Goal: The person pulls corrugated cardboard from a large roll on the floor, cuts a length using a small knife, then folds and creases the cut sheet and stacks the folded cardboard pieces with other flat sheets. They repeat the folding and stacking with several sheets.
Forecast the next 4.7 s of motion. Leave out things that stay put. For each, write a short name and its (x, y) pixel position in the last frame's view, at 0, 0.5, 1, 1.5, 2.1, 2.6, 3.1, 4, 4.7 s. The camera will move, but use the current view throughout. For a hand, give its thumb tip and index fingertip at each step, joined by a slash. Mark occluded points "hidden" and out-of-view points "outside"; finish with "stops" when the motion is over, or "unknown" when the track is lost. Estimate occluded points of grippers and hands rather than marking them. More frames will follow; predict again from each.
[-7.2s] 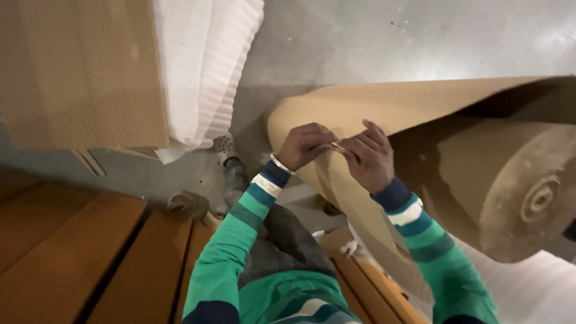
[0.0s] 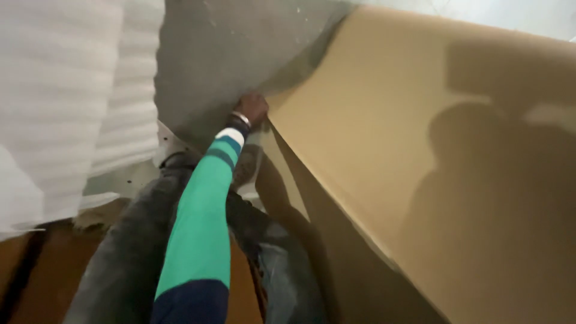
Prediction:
large brown corrugated cardboard roll: (432, 162) (430, 165) (534, 229) outside outside outside outside outside outside
left hand: (264, 118)/(266, 115) (301, 147)/(316, 126) (358, 236)/(383, 226) (241, 299)/(243, 281) (174, 254)/(166, 236) (169, 255)/(164, 226) (168, 227)/(167, 200) (178, 219)/(165, 204) (186, 269)/(182, 262)

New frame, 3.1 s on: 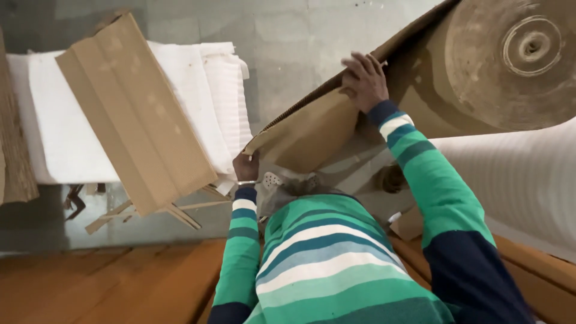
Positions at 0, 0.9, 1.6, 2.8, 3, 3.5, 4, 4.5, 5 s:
large brown corrugated cardboard roll: (468, 76) (468, 74) (460, 71) (498, 63) (497, 68) (485, 68) (485, 73) (486, 73) (480, 68)
left hand: (257, 149)/(254, 143) (260, 150)/(255, 147) (259, 148)/(257, 145) (258, 152)/(253, 149) (259, 152)/(255, 147) (257, 154)/(249, 150) (278, 141)/(268, 115) (285, 135)/(285, 132) (283, 135)/(285, 133)
right hand: (343, 92)/(345, 83) (349, 89)/(352, 86) (355, 95)/(355, 93) (361, 100)/(356, 95) (360, 99)/(354, 91) (358, 103)/(348, 97) (356, 100)/(349, 98) (350, 102)/(345, 96) (314, 112)/(312, 110)

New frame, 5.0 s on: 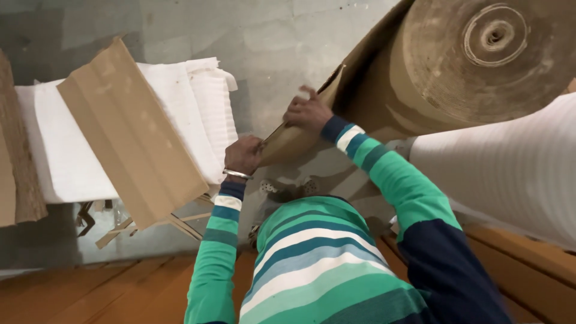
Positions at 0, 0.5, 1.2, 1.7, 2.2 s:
large brown corrugated cardboard roll: (445, 67) (447, 71) (414, 72) (310, 100) (324, 91)
left hand: (261, 146)/(262, 144) (262, 148)/(261, 147) (257, 159)/(260, 153) (300, 161)/(284, 156) (311, 156)/(320, 155)
right hand: (290, 121)/(287, 120) (303, 106)/(302, 103) (284, 138)/(280, 135) (307, 148)/(298, 150) (319, 142)/(304, 149)

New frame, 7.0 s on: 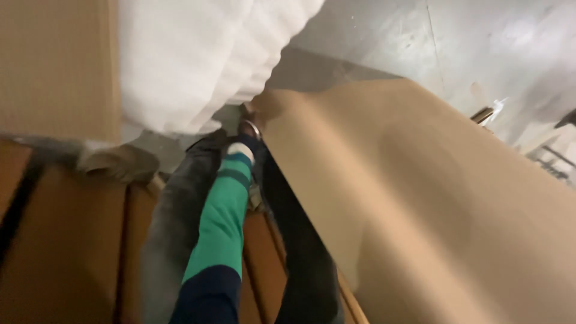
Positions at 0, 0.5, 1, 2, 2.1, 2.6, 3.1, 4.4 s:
large brown corrugated cardboard roll: (432, 198) (466, 297) outside outside outside outside outside outside
left hand: (261, 122)/(259, 119) (294, 216)/(301, 224) outside outside outside outside outside outside

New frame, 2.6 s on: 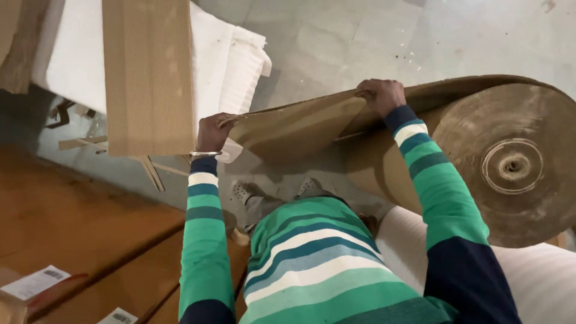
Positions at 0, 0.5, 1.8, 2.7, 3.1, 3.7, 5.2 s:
large brown corrugated cardboard roll: (468, 157) (475, 164) (486, 187) (508, 190) (472, 193) (523, 154) (535, 166)
left hand: (235, 121)/(234, 116) (251, 128)/(244, 104) (357, 102)/(350, 103) (371, 98)/(366, 98) (323, 62)/(319, 61) (298, 73)/(293, 73) (285, 74)/(283, 75)
right hand: (358, 91)/(358, 88) (363, 98)/(362, 95) (377, 116)/(376, 99) (510, 175)/(514, 189) (461, 196)/(472, 197) (524, 136)/(528, 139) (552, 164)/(549, 162)

